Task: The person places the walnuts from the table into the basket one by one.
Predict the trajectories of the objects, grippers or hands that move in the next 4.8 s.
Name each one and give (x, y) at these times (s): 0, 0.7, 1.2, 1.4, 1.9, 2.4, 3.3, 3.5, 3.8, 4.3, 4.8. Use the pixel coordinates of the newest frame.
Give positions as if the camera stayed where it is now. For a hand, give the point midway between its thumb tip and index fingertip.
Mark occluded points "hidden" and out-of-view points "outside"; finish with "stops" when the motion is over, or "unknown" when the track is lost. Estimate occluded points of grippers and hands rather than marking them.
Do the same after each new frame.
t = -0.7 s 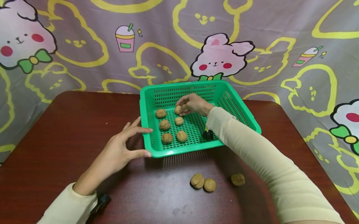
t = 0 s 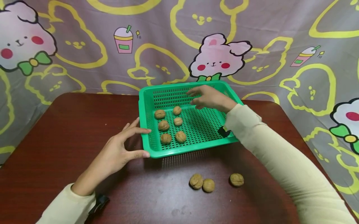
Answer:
brown walnut: (237, 180) (237, 180) (237, 180) (237, 180) (233, 180) (230, 161) (200, 102) (197, 110) (194, 124) (195, 133) (196, 134)
right hand: (188, 99) (248, 156) (241, 179) (238, 180) (233, 180) (230, 161) (201, 101) (197, 110) (195, 123) (195, 131) (193, 129)

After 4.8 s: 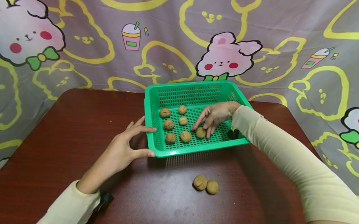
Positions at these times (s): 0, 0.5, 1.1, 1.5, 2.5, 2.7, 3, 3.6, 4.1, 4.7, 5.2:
round brown walnut: (212, 187) (212, 187) (212, 187) (212, 187) (214, 188) (218, 186) (222, 166) (213, 92) (198, 98) (198, 118) (198, 119)
right hand: (198, 129) (210, 115) (230, 170) (223, 182) (214, 189) (218, 187) (222, 164) (213, 89) (199, 98) (198, 118) (197, 118)

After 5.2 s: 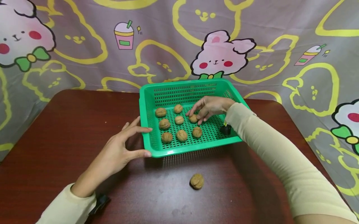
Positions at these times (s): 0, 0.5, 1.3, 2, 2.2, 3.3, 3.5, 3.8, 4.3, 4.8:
large brown walnut: (196, 182) (196, 182) (196, 182) (196, 181) (197, 181) (201, 98) (196, 90) (191, 95) (191, 106) (191, 106)
right hand: (193, 117) (202, 100) (209, 182) (196, 185) (196, 186) (200, 96) (195, 87) (189, 92) (189, 103) (189, 104)

